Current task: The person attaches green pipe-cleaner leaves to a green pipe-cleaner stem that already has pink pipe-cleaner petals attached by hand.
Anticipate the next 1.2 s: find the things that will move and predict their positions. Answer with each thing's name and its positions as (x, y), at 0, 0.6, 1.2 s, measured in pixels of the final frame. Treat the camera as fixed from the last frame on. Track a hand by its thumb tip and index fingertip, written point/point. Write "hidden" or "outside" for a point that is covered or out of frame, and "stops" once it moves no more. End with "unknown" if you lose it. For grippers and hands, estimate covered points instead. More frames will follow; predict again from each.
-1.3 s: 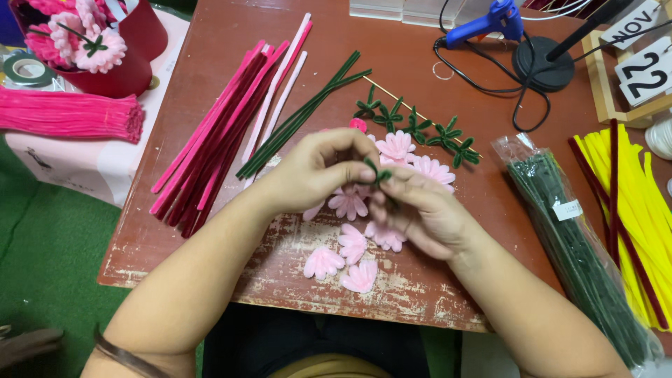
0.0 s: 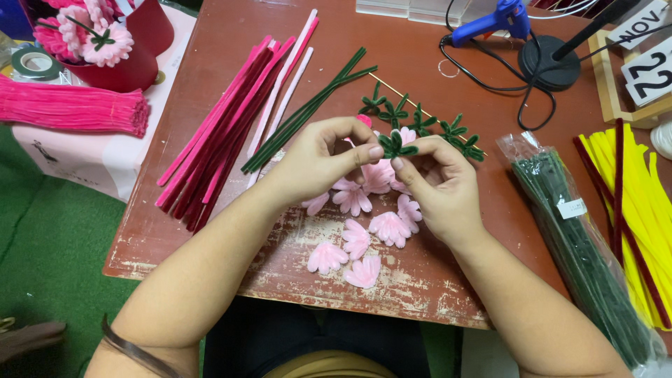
left hand: (381, 150)/(379, 146) (382, 158)/(380, 159) (394, 170)/(390, 179)

